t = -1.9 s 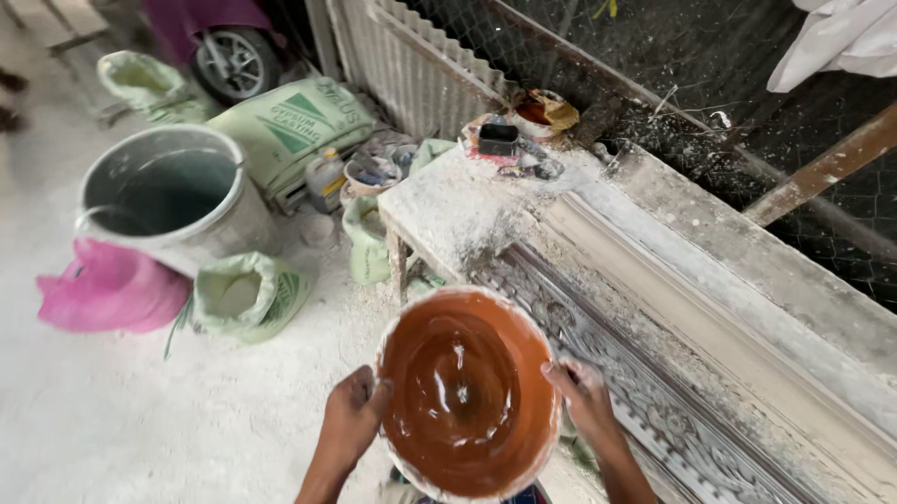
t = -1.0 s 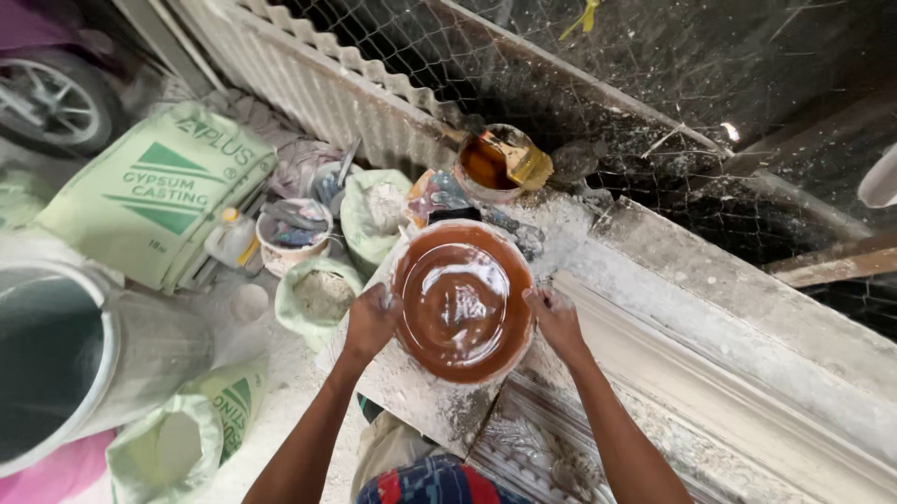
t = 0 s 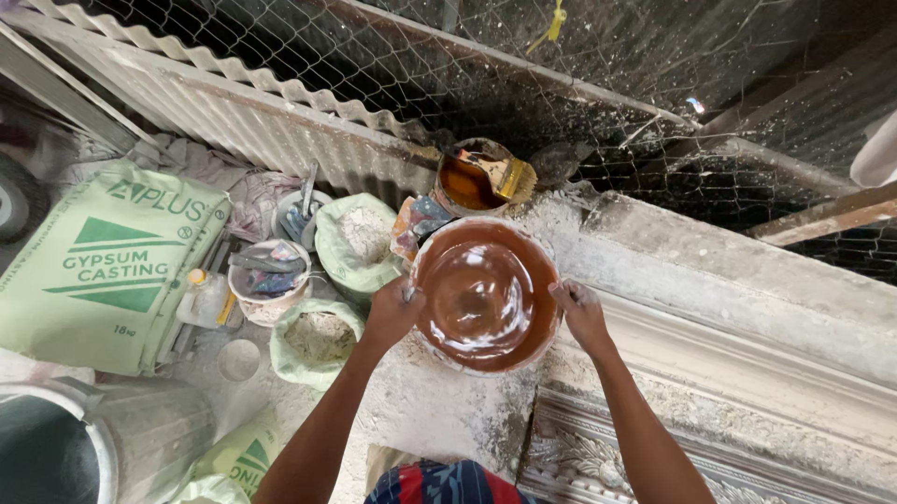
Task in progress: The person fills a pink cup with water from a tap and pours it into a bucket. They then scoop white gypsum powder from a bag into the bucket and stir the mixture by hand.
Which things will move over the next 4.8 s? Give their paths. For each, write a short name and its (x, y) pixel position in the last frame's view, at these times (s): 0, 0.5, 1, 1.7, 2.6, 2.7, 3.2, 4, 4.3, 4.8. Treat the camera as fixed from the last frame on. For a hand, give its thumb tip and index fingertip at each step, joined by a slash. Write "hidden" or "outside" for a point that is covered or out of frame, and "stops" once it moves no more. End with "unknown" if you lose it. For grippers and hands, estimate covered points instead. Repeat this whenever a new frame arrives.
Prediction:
left hand: (419, 294)/(411, 298) (419, 291)/(411, 293) (432, 274)/(418, 284) (403, 239)/(398, 264) (428, 250)/(430, 229) (426, 237)/(432, 229) (425, 217)/(424, 216) (428, 308)/(434, 313) (425, 309)/(436, 311) (407, 308)/(407, 306)
right hand: (552, 285)/(562, 306) (549, 282)/(558, 302) (560, 272)/(570, 292) (561, 289)/(564, 298) (558, 297)/(565, 286) (557, 299)/(564, 285) (555, 309)/(569, 296) (565, 290)/(575, 286) (563, 292)/(566, 283) (560, 292)/(565, 282)

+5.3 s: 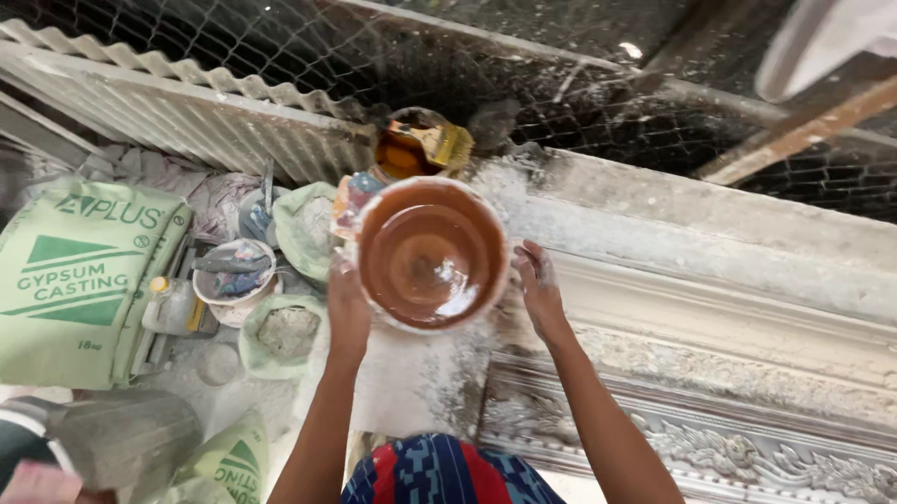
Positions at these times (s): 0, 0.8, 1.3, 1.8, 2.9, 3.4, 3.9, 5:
left hand: (347, 270)/(342, 256) (579, 460)/(586, 476) outside outside outside outside outside outside
right hand: (524, 258)/(528, 244) (796, 432)/(780, 433) (835, 491)/(810, 477) outside outside/(721, 503) outside outside (264, 482)/(275, 439)

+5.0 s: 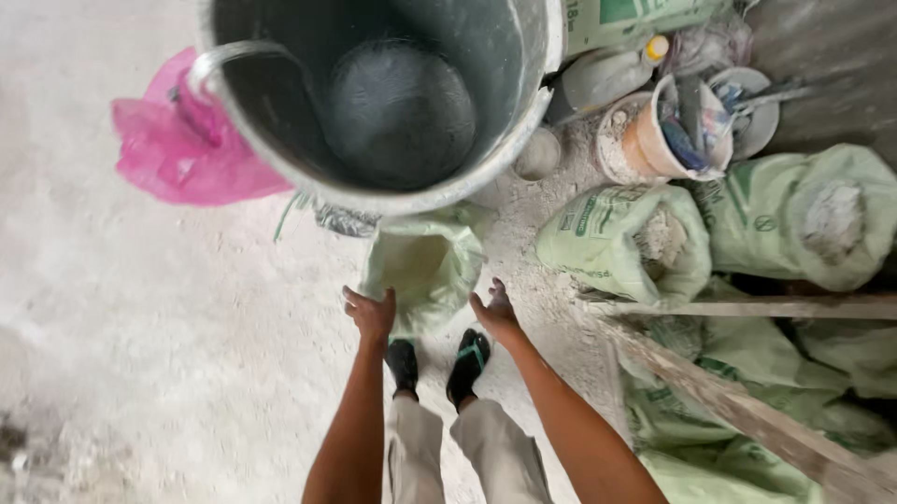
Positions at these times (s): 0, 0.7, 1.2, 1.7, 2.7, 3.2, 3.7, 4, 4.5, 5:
open green bag of gypsum powder: (423, 269) (427, 312) (516, 468) outside outside outside outside outside outside outside
left hand: (392, 281)/(340, 280) (377, 319)/(377, 326) (463, 386)/(461, 386) outside outside outside outside outside outside outside
right hand: (463, 287)/(496, 266) (484, 311)/(489, 298) outside/(595, 497) outside outside outside outside outside outside (880, 445)/(886, 427)

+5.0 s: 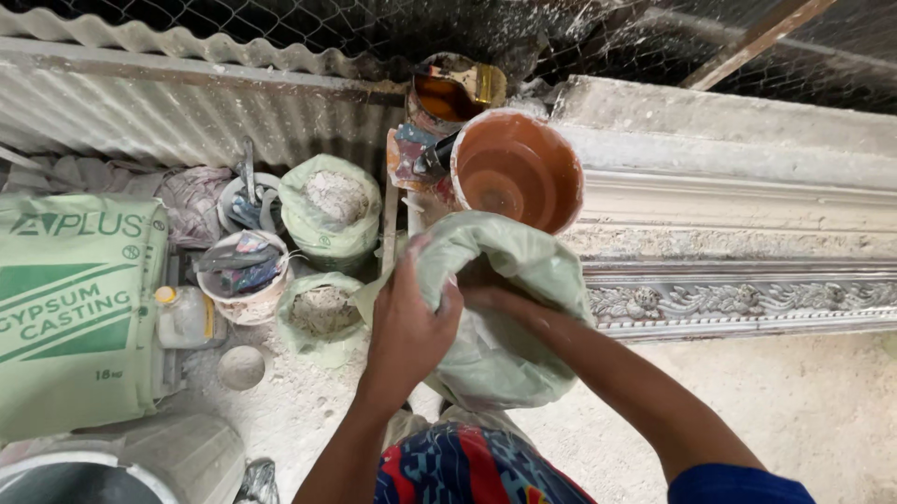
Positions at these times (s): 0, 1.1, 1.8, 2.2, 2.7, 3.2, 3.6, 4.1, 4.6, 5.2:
open green bag of gypsum powder: (493, 311) (499, 309) (518, 304) (496, 305) (503, 304) (500, 297) (514, 296) (527, 287) (542, 305) (527, 303)
left hand: (449, 283)/(424, 234) (459, 295)/(403, 241) (475, 348)/(392, 341) (460, 322)/(401, 340) (456, 324)/(393, 337) (456, 326)/(403, 327) (459, 321)/(409, 318) (486, 332)/(429, 335) (494, 343)/(442, 324) (451, 307)/(428, 273)
right hand: (438, 300)/(439, 277) (474, 270)/(438, 287) (532, 197)/(537, 215) (493, 145)/(480, 160) (494, 150)/(496, 154) (421, 305)/(392, 290) (439, 301)/(422, 283) (471, 313)/(455, 314) (450, 279)/(437, 293) (540, 315)/(527, 310)

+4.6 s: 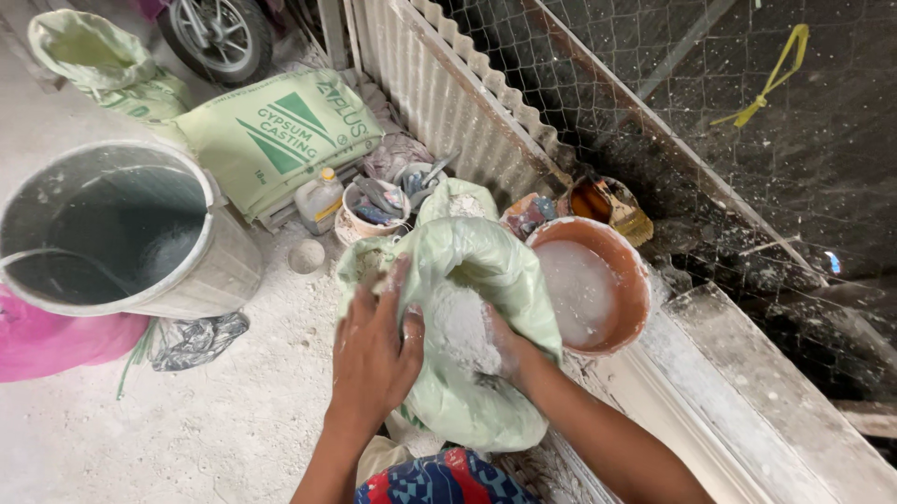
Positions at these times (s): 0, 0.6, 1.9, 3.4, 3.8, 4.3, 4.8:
left hand: (413, 310)/(399, 254) (420, 264)/(430, 223) (423, 277)/(412, 244) (439, 263)/(425, 232) (451, 248)/(441, 216) (454, 254)/(437, 224) (441, 272)/(406, 232)
right hand: (460, 306)/(442, 306) (465, 337)/(462, 327) (446, 320)/(435, 297) (450, 312)/(431, 299) (519, 309)/(490, 295) (598, 255)/(569, 253) (563, 274)/(564, 259)

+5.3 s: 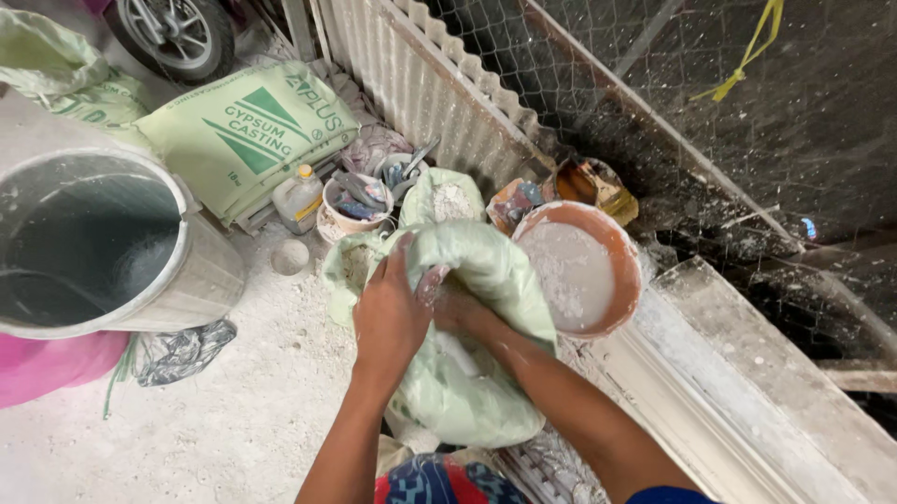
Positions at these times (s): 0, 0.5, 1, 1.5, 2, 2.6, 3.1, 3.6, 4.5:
left hand: (439, 269)/(405, 232) (437, 261)/(398, 227) (437, 254)/(414, 223) (440, 233)/(421, 204) (446, 240)/(425, 213) (434, 282)/(401, 228) (406, 294)/(370, 248) (425, 290)/(394, 245) (423, 272)/(408, 235)
right hand: (425, 313)/(420, 295) (449, 355)/(437, 355) (456, 295)/(431, 293) (576, 260)/(544, 248) (571, 252)/(569, 261) (556, 248)/(564, 239) (535, 231)/(543, 222) (530, 220)/(522, 209) (479, 347)/(474, 335)

